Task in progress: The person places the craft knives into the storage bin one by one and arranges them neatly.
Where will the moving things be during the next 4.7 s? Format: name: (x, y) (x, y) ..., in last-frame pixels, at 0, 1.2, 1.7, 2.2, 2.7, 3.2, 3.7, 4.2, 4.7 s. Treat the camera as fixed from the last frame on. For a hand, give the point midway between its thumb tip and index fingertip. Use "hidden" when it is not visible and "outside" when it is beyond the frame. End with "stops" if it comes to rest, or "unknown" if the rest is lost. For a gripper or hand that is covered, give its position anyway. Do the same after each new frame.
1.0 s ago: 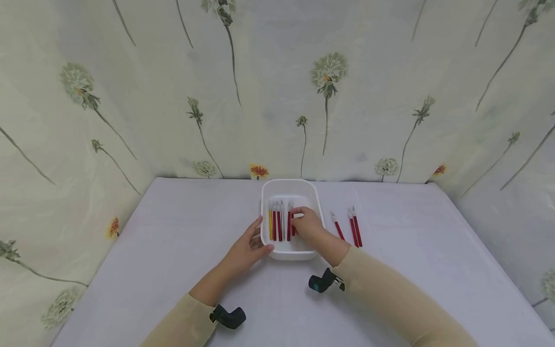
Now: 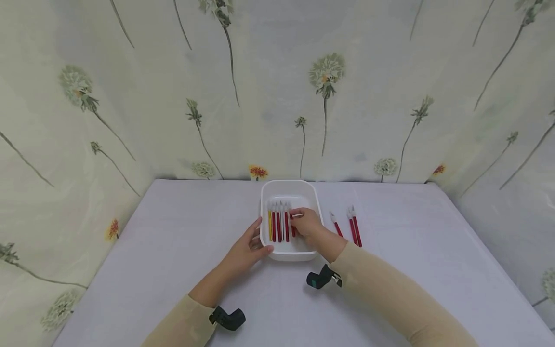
red craft knife with clear cap: (292, 221) (291, 223) (304, 224) stops
red craft knife with clear cap: (286, 223) (286, 222) (293, 223) (299, 224) stops
right hand: (299, 215) (300, 213) (304, 206) (319, 205) (337, 210) (353, 214) (361, 219) (363, 223) (363, 224)

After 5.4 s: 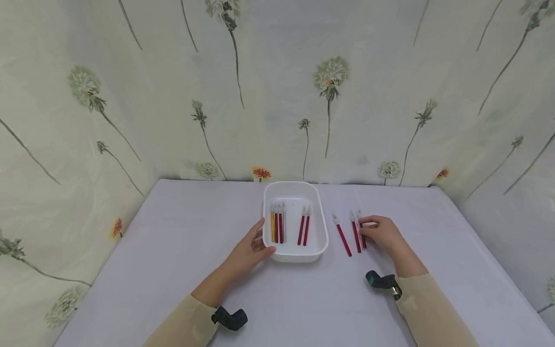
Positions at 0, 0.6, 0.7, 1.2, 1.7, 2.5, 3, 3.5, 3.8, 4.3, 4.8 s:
red craft knife with clear cap: (362, 229) (363, 228) (363, 227) (358, 222) (349, 218) (331, 213) (313, 213) (298, 214) (293, 216) stops
right hand: (366, 225) (368, 221) (367, 220) (363, 215) (355, 211) (338, 206) (321, 205) (307, 206) (302, 209) (300, 212) (298, 213)

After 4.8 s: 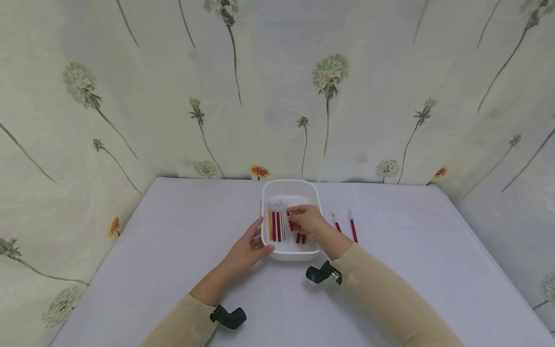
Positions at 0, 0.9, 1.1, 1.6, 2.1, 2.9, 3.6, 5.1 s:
right hand: (297, 211) (296, 213) (296, 212) (297, 212) (298, 211) (310, 209) (332, 212) (359, 224)

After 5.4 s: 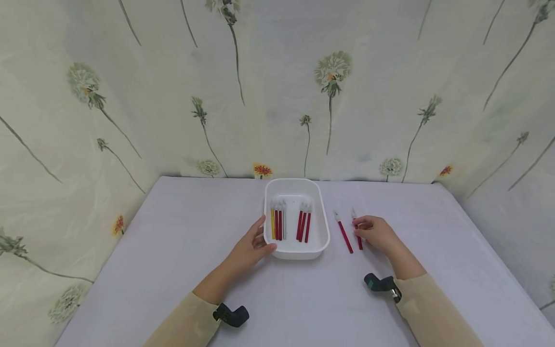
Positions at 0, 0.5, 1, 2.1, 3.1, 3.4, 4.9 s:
red craft knife with clear cap: (357, 229) (360, 229) (361, 229) (354, 222) (332, 217) (327, 213) (292, 214)
right hand: (362, 227) (364, 227) (365, 225) (359, 216) (338, 209) (334, 206) (300, 209)

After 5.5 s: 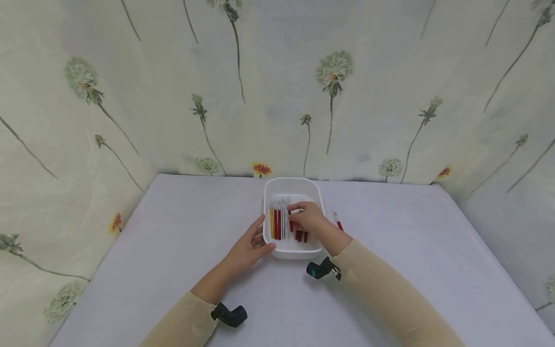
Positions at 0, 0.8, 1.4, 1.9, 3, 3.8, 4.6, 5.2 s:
right hand: (298, 211) (297, 212) (300, 208) (314, 204) (344, 215) (348, 226) (351, 227) (354, 224)

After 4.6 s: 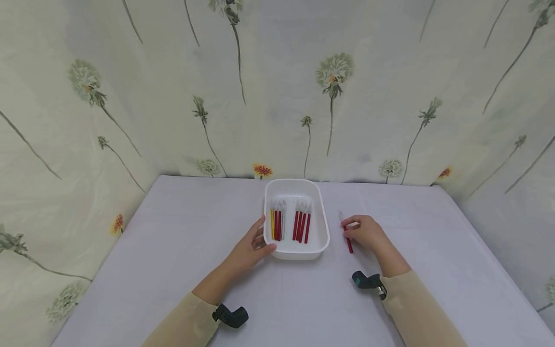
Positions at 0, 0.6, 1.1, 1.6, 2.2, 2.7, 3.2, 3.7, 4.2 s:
red craft knife with clear cap: (346, 232) (349, 231) (349, 225) (338, 219) (318, 214) (304, 211) (292, 213) (290, 216) (290, 217)
right hand: (351, 228) (354, 225) (354, 216) (344, 211) (325, 206) (312, 204) (301, 207) (299, 209) (298, 211)

